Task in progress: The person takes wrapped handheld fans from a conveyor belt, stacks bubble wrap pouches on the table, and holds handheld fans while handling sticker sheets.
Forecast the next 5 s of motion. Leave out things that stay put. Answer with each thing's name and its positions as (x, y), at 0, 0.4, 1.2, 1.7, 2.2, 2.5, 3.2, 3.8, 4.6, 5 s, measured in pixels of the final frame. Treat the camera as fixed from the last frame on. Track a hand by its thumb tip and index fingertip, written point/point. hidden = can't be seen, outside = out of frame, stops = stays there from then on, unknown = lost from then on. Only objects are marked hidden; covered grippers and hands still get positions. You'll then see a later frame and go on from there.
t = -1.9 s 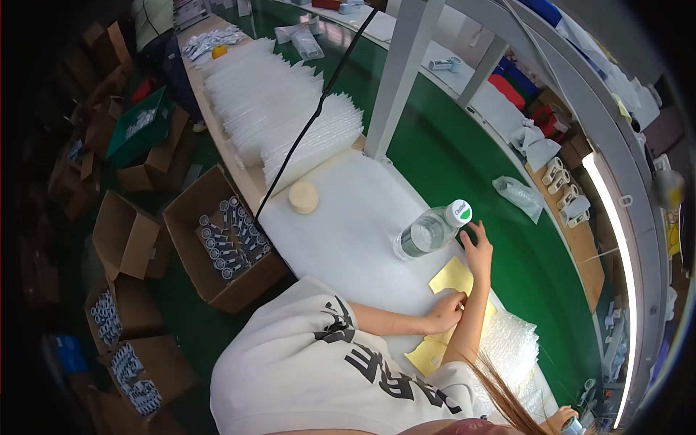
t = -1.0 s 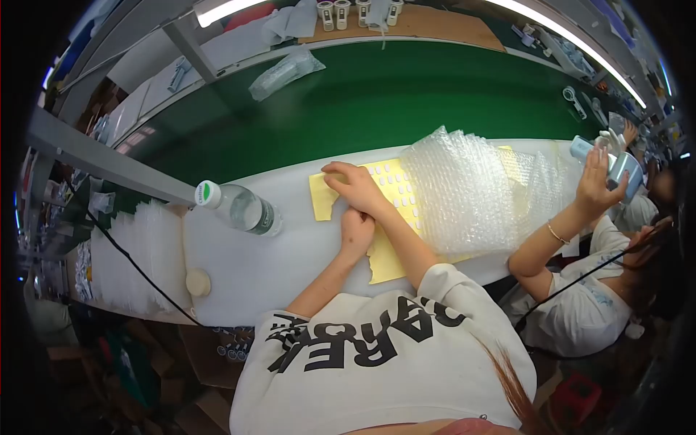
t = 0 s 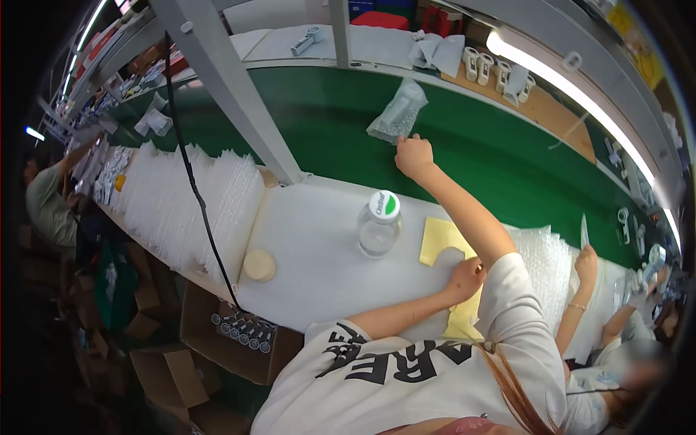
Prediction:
bubble-wrapped handheld fan: (398, 112) (225, 132) stops
left hand: (483, 271)/(480, 272) (490, 283)/(492, 275) (493, 294)/(499, 277) (488, 282)/(492, 271) (489, 279)/(491, 273) (483, 264)/(483, 260) (478, 245)/(482, 242) (479, 245)/(484, 225) stops
right hand: (401, 150)/(404, 143) (422, 247)/(428, 230) (440, 307)/(440, 301) (440, 304)/(440, 299) (438, 303)/(438, 298) (439, 308)/(438, 304) (460, 319)/(456, 317) (478, 406)/(466, 419) (473, 419)/(460, 431) (477, 417)/(466, 428)

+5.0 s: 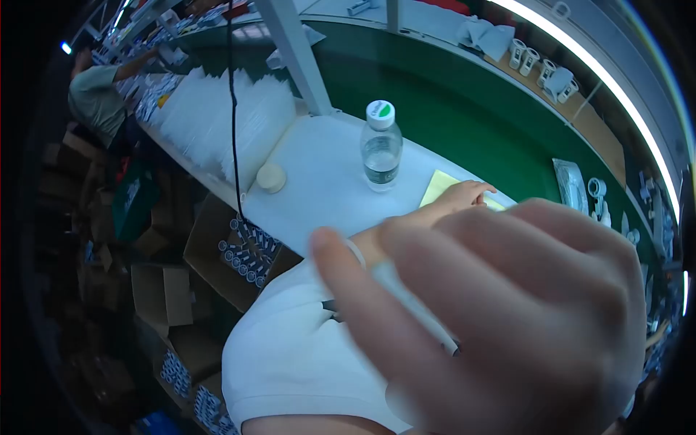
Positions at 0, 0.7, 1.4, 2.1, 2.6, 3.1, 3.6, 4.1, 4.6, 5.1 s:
clear water bottle: (381, 148) (381, 148) (314, 104) stops
bubble-wrapped handheld fan: (571, 187) (571, 187) (571, 187) (571, 187) (571, 187) (571, 187) (571, 187) (500, 134) (382, 78) (382, 78)
left hand: (481, 206)/(490, 194) (396, 198)/(363, 171) (348, 132)/(307, 120) (473, 211)/(479, 200) (489, 211)/(492, 204) (505, 216)/(504, 214) (501, 208)/(501, 204) (471, 164)/(466, 154) (486, 179)/(485, 177) (483, 170)/(483, 170)
right hand: (416, 332)/(396, 334) (503, 187)/(497, 179) (411, 222)/(412, 206) (414, 229)/(415, 210) (421, 228)/(421, 208) (432, 224)/(434, 208) (432, 225)/(434, 207) (431, 221)/(431, 209) (430, 223)/(431, 217) (434, 210)/(438, 208)

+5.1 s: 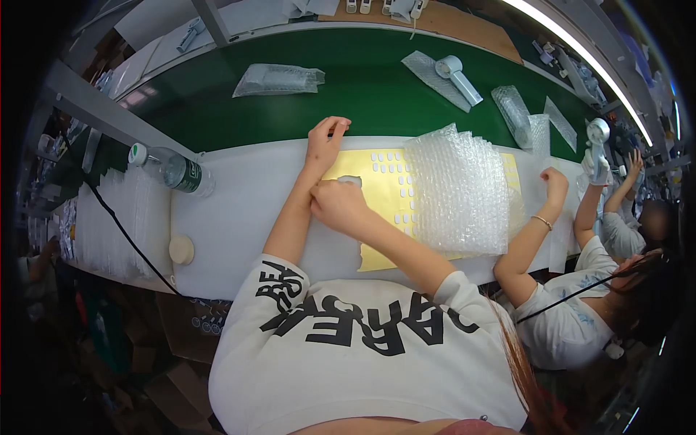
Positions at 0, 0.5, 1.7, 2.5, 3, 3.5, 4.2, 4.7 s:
light blue handheld fan: (458, 79) (436, 68) (349, 193) (260, 263) (180, 296) (210, 319) (395, 214) (380, 198)
bubble wrap pouch: (431, 76) (431, 76) (316, 160) (331, 209) (331, 209) (331, 209) (324, 201) (314, 208)
left hand: (348, 128)/(350, 127) (350, 124)/(349, 126) (275, 157)/(274, 149) (251, 231)/(199, 185) (103, 330)/(105, 246) (181, 356)/(164, 267) (316, 249)/(323, 220) (298, 203)/(286, 191)
right hand: (319, 195)/(322, 190) (435, 87)/(439, 61) (377, 162)/(339, 192) (409, 202)/(367, 216) (373, 232)/(361, 236) (374, 234)/(361, 237) (424, 204)/(413, 193) (409, 213)/(392, 202)

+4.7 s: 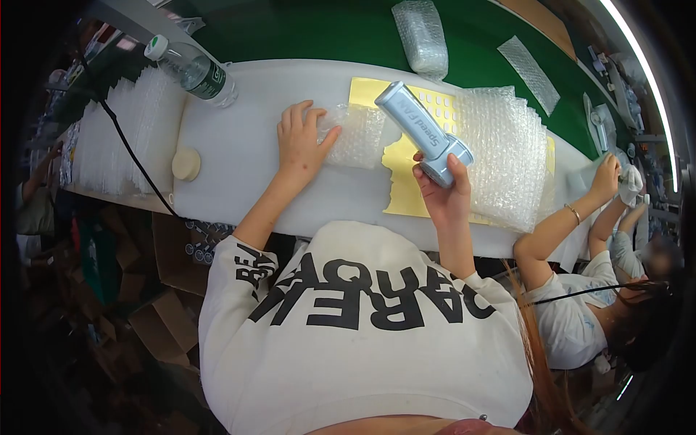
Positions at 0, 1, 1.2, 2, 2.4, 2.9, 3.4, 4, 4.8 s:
light blue handheld fan: (426, 133) (395, 142) (401, 139) (581, 128) (521, 92) (607, 124) (599, 192) (374, 143) (602, 161)
bubble wrap pouch: (346, 135) (333, 106) (334, 110) (366, 119) (354, 122) (328, 111) (344, 109) (377, 108) (361, 120)
left hand: (331, 124)/(322, 108) (330, 111)/(362, 94) (324, 119)/(349, 99) (325, 107)/(348, 87) (325, 108)/(341, 85) (300, 99)/(318, 76) (314, 94)/(340, 74) (327, 98)/(344, 81) (310, 94)/(344, 77)
right hand: (454, 155)/(434, 142) (408, 161)/(421, 143) (414, 155)/(424, 140) (546, 181)/(511, 116) (529, 165)/(511, 108) (555, 171)/(542, 108) (469, 204)/(499, 140) (397, 189)/(426, 150) (522, 192)/(551, 152)

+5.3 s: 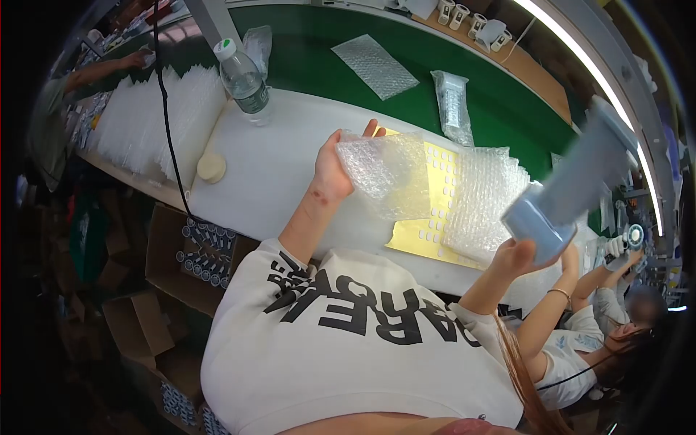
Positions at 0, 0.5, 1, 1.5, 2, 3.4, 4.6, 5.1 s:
light blue handheld fan: (571, 187) (470, 172) (434, 170) (491, 182) (485, 214) (256, 158) (444, 179) (451, 185)
bubble wrap pouch: (386, 174) (385, 177) (392, 171) (343, 178) stops
bubble wrap pouch: (374, 66) (374, 66) (374, 66) (374, 66) (383, 108) (348, 128) stops
left hand: (345, 130)/(375, 121) (337, 128)/(353, 123) (356, 118)/(362, 120) (351, 79)/(344, 65) (339, 116)/(335, 108) (171, 226)/(158, 132) (467, 184)/(452, 115) (383, 150)/(373, 141)
right hand: (500, 223)/(535, 208) (453, 230)/(482, 201) (434, 214)/(447, 188) (509, 192)/(501, 169) (503, 198)/(476, 186) (435, 231)/(413, 231) (434, 188)/(407, 201) (465, 192)/(436, 194)

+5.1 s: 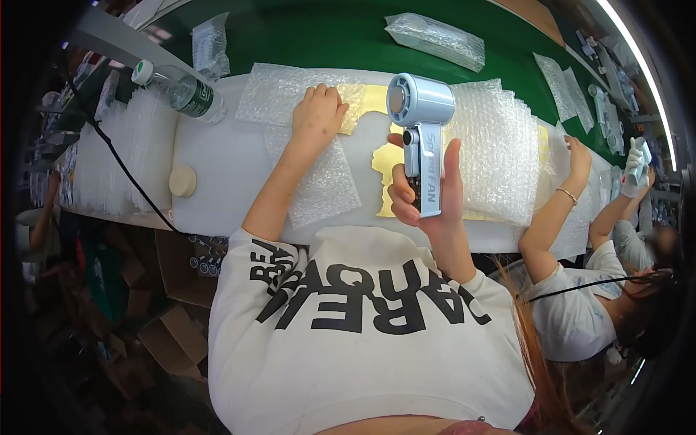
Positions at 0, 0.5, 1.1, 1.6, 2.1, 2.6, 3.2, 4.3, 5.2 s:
light blue handheld fan: (423, 139) (431, 146) (126, 259) (414, 147) (441, 153) (436, 160) (402, 178) (400, 170) (379, 182)
bubble wrap pouch: (296, 96) (364, 127) (364, 127) (364, 127) (364, 127) (371, 133) (346, 124) (358, 99) (386, 159)
left hand: (347, 110)/(334, 103) (393, 179)/(386, 150) (78, 253)/(82, 151) (398, 183)/(369, 104) (373, 187)/(374, 179) (378, 182)/(377, 180) (363, 154)/(368, 154) (390, 162)/(390, 158) (426, 98)/(419, 103)
right hand: (444, 143)/(405, 155) (428, 168)/(410, 146) (402, 192)/(399, 163) (437, 170)/(393, 185) (455, 167)/(413, 154) (453, 174)/(426, 151) (414, 223)/(441, 171) (420, 189)/(428, 164) (466, 148)/(440, 135)

